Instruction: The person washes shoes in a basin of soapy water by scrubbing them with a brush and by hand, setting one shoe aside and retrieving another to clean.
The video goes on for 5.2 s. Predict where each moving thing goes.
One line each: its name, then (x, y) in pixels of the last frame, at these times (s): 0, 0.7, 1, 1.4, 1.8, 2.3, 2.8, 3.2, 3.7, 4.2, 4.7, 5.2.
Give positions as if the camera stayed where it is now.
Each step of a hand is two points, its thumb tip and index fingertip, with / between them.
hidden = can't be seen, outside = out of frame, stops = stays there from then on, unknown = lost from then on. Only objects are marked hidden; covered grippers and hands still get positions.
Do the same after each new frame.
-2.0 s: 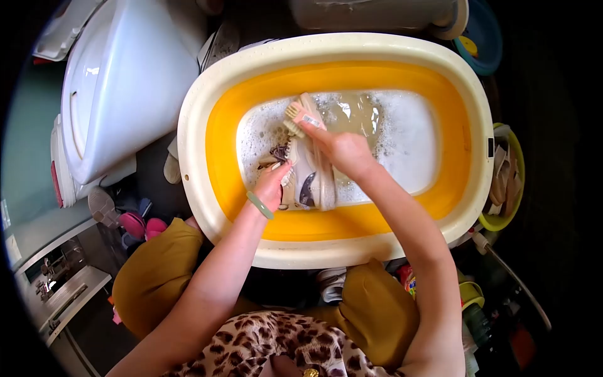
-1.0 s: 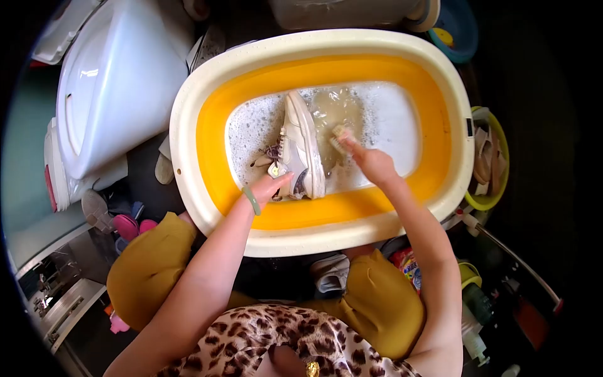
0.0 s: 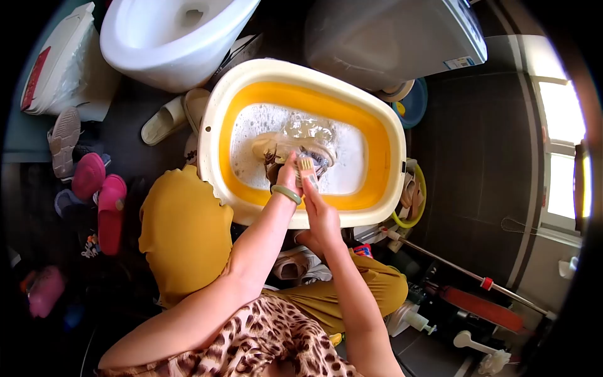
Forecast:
beige sneaker with dark laces: (290, 154) (279, 152) (283, 152) (283, 146) (282, 146) (282, 141) (284, 134) (290, 140) (290, 142) (288, 151) (291, 149) (294, 154)
pink scrub brush: (306, 172) (307, 145) (323, 142) (316, 138) (319, 138) (328, 129) (324, 146) (322, 156) (282, 127) (298, 125) (306, 118) (313, 120)
left hand: (285, 136)/(299, 139) (276, 137)/(293, 135) (277, 134)/(297, 133) (269, 131)/(291, 126) (268, 129)/(289, 126) (260, 124)/(283, 121) (272, 121)/(279, 120) (256, 107)/(280, 108) (263, 121)/(274, 121) (279, 124)/(288, 125) (273, 120)/(284, 121) (278, 121)/(288, 124)
right hand: (298, 181)/(298, 165) (294, 144)/(294, 133) (314, 154)/(313, 138) (309, 149)/(310, 135) (312, 146)/(313, 130) (317, 135)/(322, 120) (277, 160)/(278, 153) (310, 157)/(314, 145) (277, 138)/(276, 118) (293, 128)/(291, 112) (298, 124)/(300, 110) (306, 122)/(306, 109)

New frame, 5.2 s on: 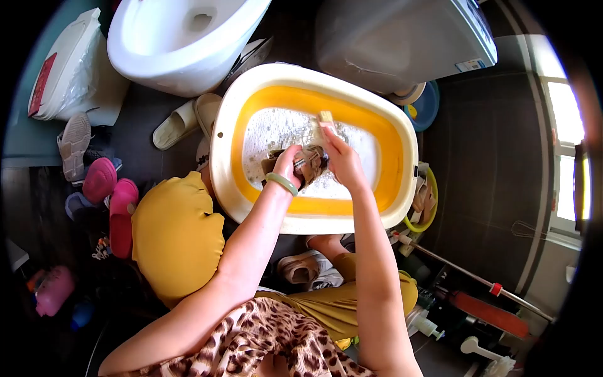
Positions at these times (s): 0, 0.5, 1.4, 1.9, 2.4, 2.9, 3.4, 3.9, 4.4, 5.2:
beige sneaker with dark laces: (307, 160) (316, 160) (305, 152) (294, 140) (294, 144) (295, 145) (286, 136) (285, 136) (301, 146) (301, 147)
pink scrub brush: (326, 126) (342, 140) (336, 117) (320, 160) (332, 139) (299, 152) (299, 157) (309, 155) (335, 163) (341, 149)
left hand: (291, 127)/(301, 129) (299, 132)/(308, 133) (278, 122)/(287, 124) (249, 103)/(281, 110) (267, 123)/(284, 112) (269, 114)/(286, 112) (256, 102)/(275, 100) (255, 103)/(273, 102) (284, 121)/(290, 116) (293, 121)/(292, 118)
right hand: (319, 128)/(318, 115) (333, 152)/(334, 135) (329, 119)/(328, 106) (303, 160)/(304, 146) (317, 156)/(328, 130) (290, 162)/(294, 143) (292, 164)/(295, 148) (300, 155)/(302, 139) (329, 169)/(330, 154) (330, 153)/(333, 140)

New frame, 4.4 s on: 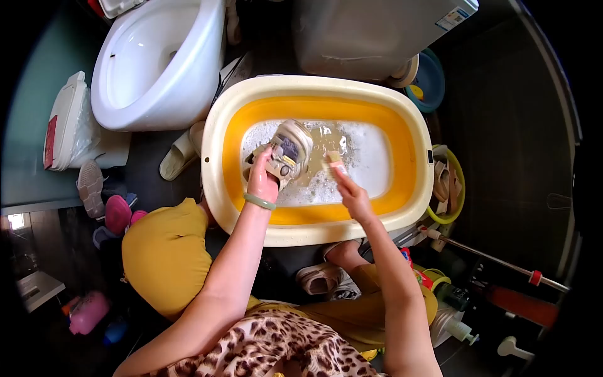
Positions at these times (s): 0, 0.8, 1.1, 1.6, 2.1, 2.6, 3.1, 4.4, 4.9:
beige sneaker with dark laces: (285, 153) (284, 155) (292, 171) (298, 166) (297, 165) (296, 165) (289, 157) (258, 142) (267, 149)
pink scrub brush: (335, 164) (338, 148) (333, 180) (356, 162) (356, 144) (355, 142) (325, 127) (319, 157) (318, 147)
left hand: (261, 132)/(269, 125) (270, 130)/(271, 127) (296, 143)/(295, 149) (299, 140)/(298, 145) (298, 138)/(296, 144) (296, 133)/(295, 140) (282, 122)/(284, 127) (227, 110)/(233, 111) (235, 116)/(241, 117)
right hand: (330, 171)/(329, 155) (327, 153)/(329, 139) (321, 198)/(325, 177) (344, 167)/(344, 150) (341, 147)/(338, 133) (344, 142)/(344, 128) (318, 130)/(314, 115) (303, 154)/(316, 140) (310, 152)/(311, 139)

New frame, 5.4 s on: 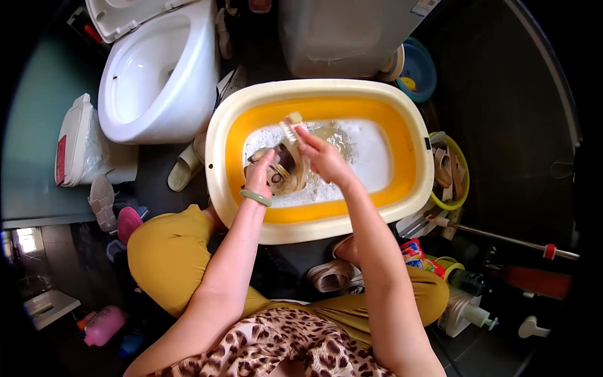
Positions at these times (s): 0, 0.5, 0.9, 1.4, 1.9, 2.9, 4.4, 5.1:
beige sneaker with dark laces: (281, 164) (279, 164) (278, 176) (280, 176) (282, 171) (284, 168) (292, 160) (287, 157)
pink scrub brush: (296, 128) (311, 166) (291, 172) (292, 169) (296, 182) (291, 166) (296, 146) (323, 148)
left hand: (264, 135)/(267, 134) (280, 170)/(277, 161) (272, 193)/(272, 180) (264, 169)/(260, 171) (266, 169)/(262, 172) (270, 165)/(263, 168) (278, 168)/(277, 158) (261, 151)/(270, 150)
right hand: (294, 130)/(291, 114) (315, 171)/(308, 154) (293, 173)/(285, 163) (295, 171)/(283, 159) (305, 189)/(290, 176) (301, 171)/(283, 159) (302, 153)/(293, 139) (323, 155)/(319, 137)

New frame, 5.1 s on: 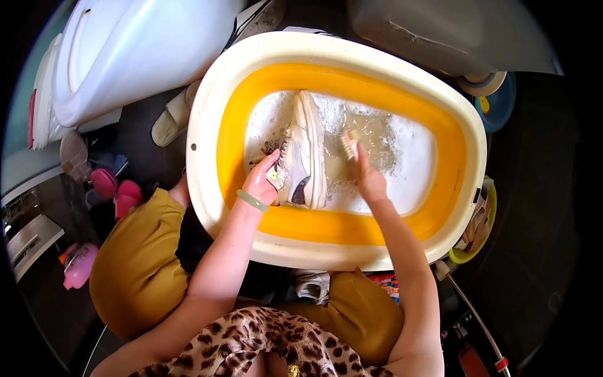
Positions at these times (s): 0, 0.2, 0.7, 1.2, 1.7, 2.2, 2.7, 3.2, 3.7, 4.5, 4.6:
beige sneaker with dark laces: (301, 153) (304, 152) (304, 153) (300, 149) (298, 150) (304, 152) (312, 152) (312, 156) (307, 151) (316, 156) (316, 156)
pink scrub brush: (352, 145) (349, 149) (305, 149) (300, 170) (303, 154) (313, 132) (347, 165) (373, 125) (373, 126) (386, 147) (383, 144)
left hand: (270, 135)/(283, 134) (276, 136)/(288, 134) (279, 133)/(290, 132) (269, 127)/(278, 127) (273, 132)/(284, 131) (282, 135)/(287, 134) (302, 150)/(297, 145) (302, 153)/(299, 149) (294, 140)/(288, 130) (321, 170)/(313, 151) (325, 177)/(321, 153)
right hand: (349, 153)/(353, 130) (347, 155)/(348, 136) (318, 166)/(307, 146) (319, 178)/(301, 160) (309, 168)/(302, 149) (331, 144)/(316, 125) (346, 167)/(339, 150) (363, 128)/(364, 110) (362, 135)/(366, 116) (372, 154)/(376, 135) (372, 150)/(378, 131)

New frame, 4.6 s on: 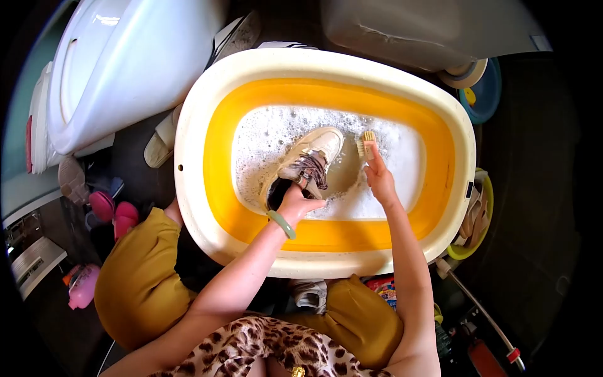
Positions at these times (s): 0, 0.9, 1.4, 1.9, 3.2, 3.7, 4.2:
beige sneaker with dark laces: (303, 166) (308, 171) (310, 168) (295, 152) (287, 141) (296, 144) (287, 148)
pink scrub brush: (368, 147) (333, 151) (322, 165) (358, 158) (312, 195) stops
left hand: (314, 185)/(308, 162) (295, 168)/(294, 156) (292, 165)/(292, 153) (270, 163)/(271, 150) (263, 120)/(278, 116) (281, 112)/(287, 117) (270, 124)/(278, 121)
right hand: (360, 154)/(364, 134) (336, 162)/(329, 143) (325, 175)/(320, 154) (351, 162)/(358, 145) (280, 135)/(299, 118) (299, 162)/(295, 146) (360, 137)/(357, 130)

